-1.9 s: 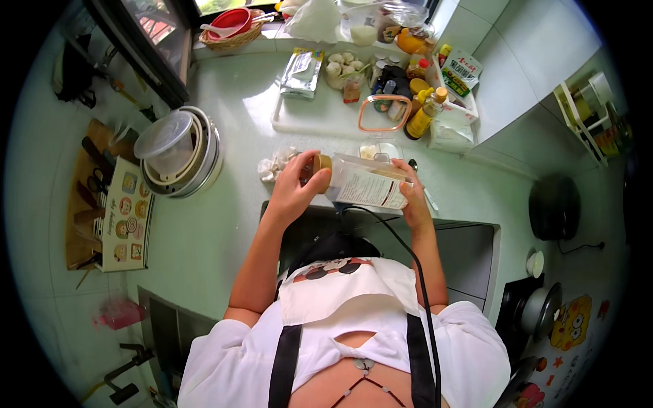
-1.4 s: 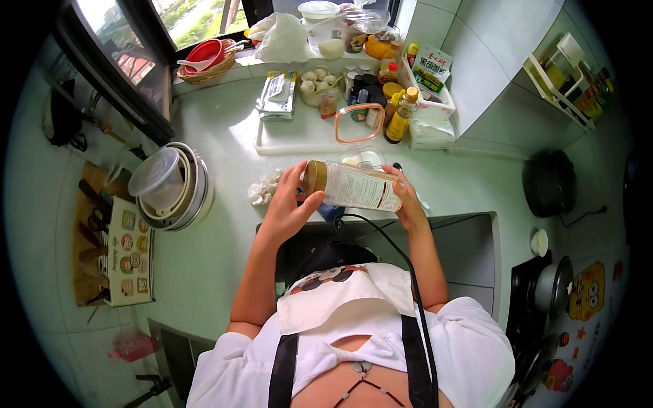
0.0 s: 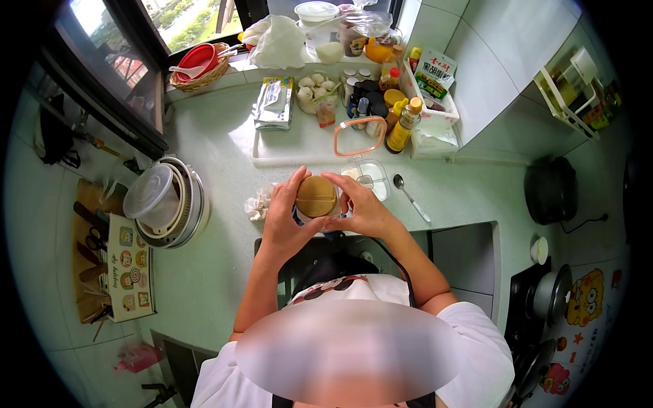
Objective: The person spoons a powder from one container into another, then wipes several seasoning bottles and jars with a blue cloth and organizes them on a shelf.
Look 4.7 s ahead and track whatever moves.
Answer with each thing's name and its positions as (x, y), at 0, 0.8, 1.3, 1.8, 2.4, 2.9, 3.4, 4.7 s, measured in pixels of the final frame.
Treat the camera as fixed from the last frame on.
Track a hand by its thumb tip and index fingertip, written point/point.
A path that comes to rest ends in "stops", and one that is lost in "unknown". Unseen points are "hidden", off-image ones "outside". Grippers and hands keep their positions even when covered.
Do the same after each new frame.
clear jar with gold lid: (316, 200) (331, 177) (318, 159) (340, 82) (341, 109) (339, 115) stops
metal spoon with white handle: (411, 198) (411, 198) (411, 198) (411, 198) (411, 198) (411, 198) (411, 198) (415, 180)
left hand: (324, 220)/(304, 168) (298, 204)/(290, 177) (294, 203)/(282, 173) (295, 192)/(284, 172) (299, 194)/(287, 178) (308, 190)/(301, 175) (343, 199)/(342, 191) (325, 209)/(324, 199)
right hand: (328, 229)/(327, 177) (343, 194)/(354, 153) (340, 172)/(354, 133) (357, 87)/(372, 64) (348, 116)/(353, 99) (380, 112)/(380, 106) (392, 187)/(388, 183) (426, 197)/(430, 191)

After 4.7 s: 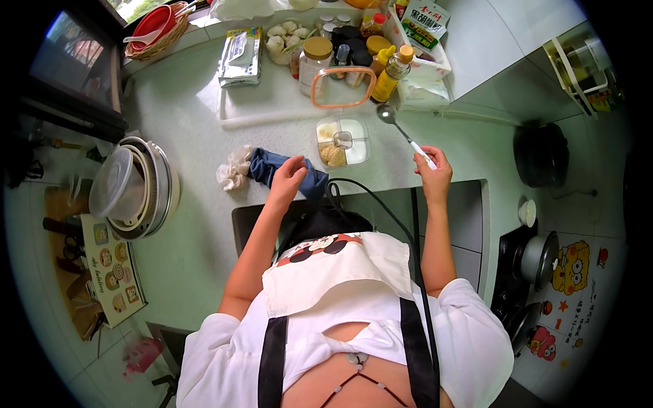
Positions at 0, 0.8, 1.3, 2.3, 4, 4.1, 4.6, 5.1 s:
metal spoon with white handle: (405, 135) (365, 154) (361, 160) (353, 158) (354, 154) (357, 152) (352, 158) (352, 157)
left hand: (304, 169)/(302, 157) (309, 169)/(307, 158) (311, 169)/(309, 158) (319, 173)/(318, 159) stops
right hand: (418, 154)/(421, 148) (378, 166)/(377, 157) (371, 173)/(369, 165) (359, 165)/(357, 158) (359, 158)/(356, 152) stops

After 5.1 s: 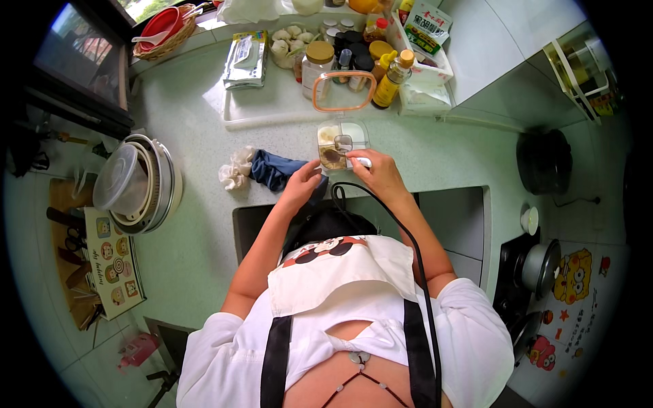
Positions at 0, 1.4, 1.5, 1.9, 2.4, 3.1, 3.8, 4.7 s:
metal spoon with white handle: (347, 158) (345, 170) (345, 170) (351, 166) (348, 165) (357, 164) (371, 165) (372, 170)
right hand: (355, 162)/(353, 155) (351, 177)/(346, 169) (352, 177)/(347, 169) (358, 176)/(353, 166) (355, 173)/(350, 164) (363, 172)/(358, 162) (382, 176)/(375, 166) (392, 178)/(384, 170)

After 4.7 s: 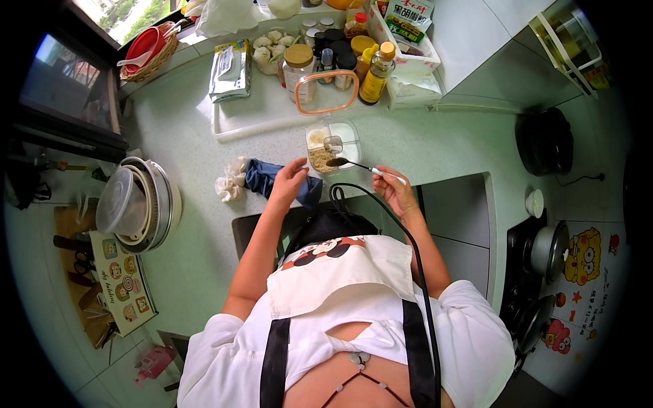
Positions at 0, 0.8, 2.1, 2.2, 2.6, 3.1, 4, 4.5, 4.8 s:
metal spoon with white handle: (365, 168) (392, 154) (353, 141) (354, 140) (355, 140) (349, 139) (342, 140) stops
left hand: (305, 171)/(305, 158) (302, 137)/(301, 115) (314, 163)/(308, 157) (314, 163)/(308, 158) (314, 164)/(311, 164) (314, 165)/(311, 165) (278, 143)/(277, 142) (261, 131)/(263, 129) (259, 141)/(261, 139)
right hand: (387, 175)/(377, 167) (419, 158)/(408, 155) (377, 145)/(374, 143) (378, 145)/(375, 144) (381, 143)/(377, 143) (372, 140)/(370, 141) (351, 93)/(352, 90) (298, 73)/(305, 44) (301, 77)/(303, 50)

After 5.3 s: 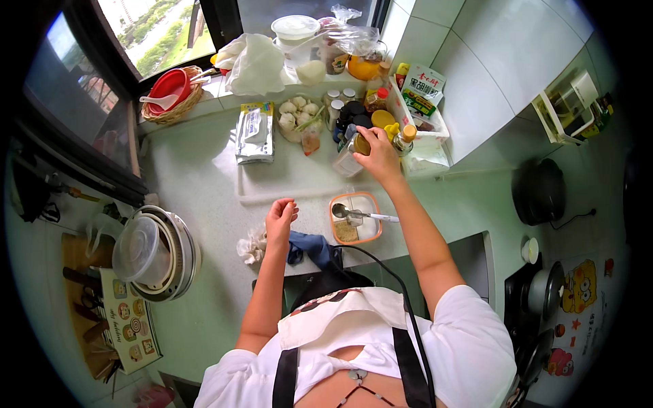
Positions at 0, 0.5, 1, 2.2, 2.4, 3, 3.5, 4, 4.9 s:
clear jar with gold lid: (352, 155) (358, 157) (374, 151) (423, 101) (400, 77) (369, 58) (355, 63) (355, 67) (355, 73)
left hand: (291, 203)/(292, 201) (286, 207)/(288, 204) (288, 210)/(290, 207) (301, 170)/(301, 166) (308, 142)/(306, 138) (337, 98)/(330, 92) (351, 104)/(342, 92) (351, 108)/(342, 103) (350, 113)/(341, 107)
right hand: (357, 155)/(360, 128) (361, 155)/(363, 129) (383, 151)/(382, 122) (441, 100)/(448, 71) (413, 73)/(417, 47) (375, 48)/(388, 36) (362, 59)/(374, 45) (361, 60)/(370, 49) (356, 64)/(365, 50)

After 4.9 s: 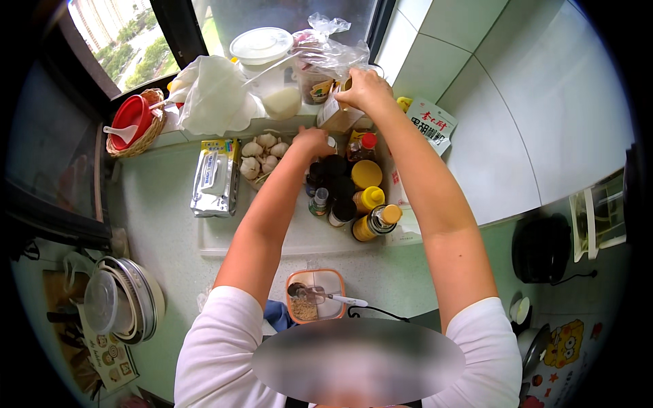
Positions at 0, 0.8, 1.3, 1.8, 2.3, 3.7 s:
clear jar with gold lid: (338, 108) (339, 122) (340, 126) (342, 121) (337, 137) (332, 136)
small white-capped shaker bottle: (331, 144) (329, 148) (333, 149) (334, 140) (305, 137) (313, 227)
left hand: (332, 153)/(322, 143) (330, 160)/(319, 148) (339, 156)/(324, 142) (338, 144)/(323, 131) (310, 142)/(293, 133) (319, 230)/(304, 220)
right hand: (338, 98)/(354, 76) (334, 114)/(346, 95) (328, 121)/(341, 107) (331, 114)/(346, 99) (321, 128)/(339, 109) (344, 241)/(340, 234)

